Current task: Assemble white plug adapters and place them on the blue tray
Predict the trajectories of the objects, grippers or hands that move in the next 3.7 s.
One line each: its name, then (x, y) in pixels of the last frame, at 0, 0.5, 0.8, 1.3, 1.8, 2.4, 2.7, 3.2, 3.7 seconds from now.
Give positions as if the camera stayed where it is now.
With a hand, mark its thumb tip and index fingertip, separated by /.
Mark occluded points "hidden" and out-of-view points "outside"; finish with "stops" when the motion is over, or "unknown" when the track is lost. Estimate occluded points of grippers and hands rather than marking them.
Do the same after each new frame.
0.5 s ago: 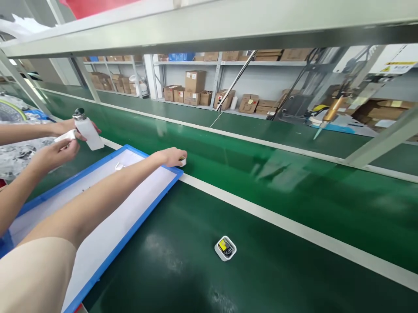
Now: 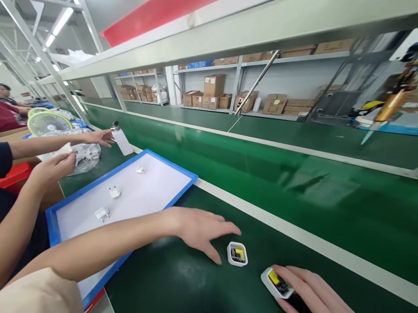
white adapter housing with circuit board: (225, 202) (281, 275) (299, 299) outside (317, 312) outside outside outside outside
white plug cap with prongs: (115, 192) (115, 203) (145, 193) outside (412, 294) outside outside outside outside
white plug cap with prongs: (102, 215) hidden hidden hidden (298, 271) (316, 300) (324, 293) hidden hidden
left hand: (222, 254)/(235, 228) (122, 200)/(118, 198) (152, 192)/(145, 196) outside outside/(328, 303) outside outside outside/(330, 307) outside/(331, 307)

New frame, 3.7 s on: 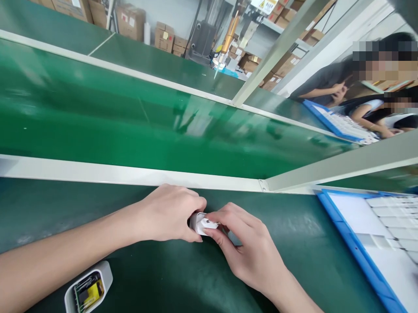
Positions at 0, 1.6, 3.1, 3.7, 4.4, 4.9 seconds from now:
white adapter housing with circuit board: (88, 290) (88, 290) (88, 290) (200, 211) (197, 216) (196, 216)
white plug cap with prongs: hidden (167, 215) (237, 199) (219, 212) (210, 220) (207, 219)
left hand: (202, 235)/(191, 221) (204, 179)/(205, 185) (213, 300)/(220, 198) (202, 225)/(201, 206) (203, 228)/(197, 217) (203, 227)/(196, 217)

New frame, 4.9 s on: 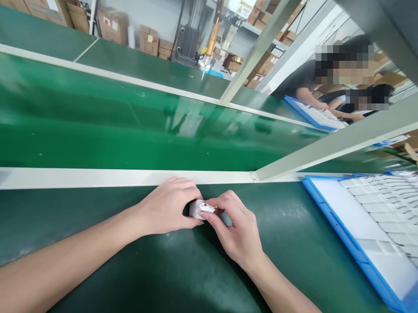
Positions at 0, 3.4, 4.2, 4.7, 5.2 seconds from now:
white plug cap with prongs: hidden outside hidden hidden (236, 207)
left hand: (203, 219)/(195, 210) outside unknown
right hand: (205, 208)/(205, 208) (228, 214)/(217, 203) (216, 222)/(218, 200) (212, 221)/(215, 210) (242, 220)/(246, 203)

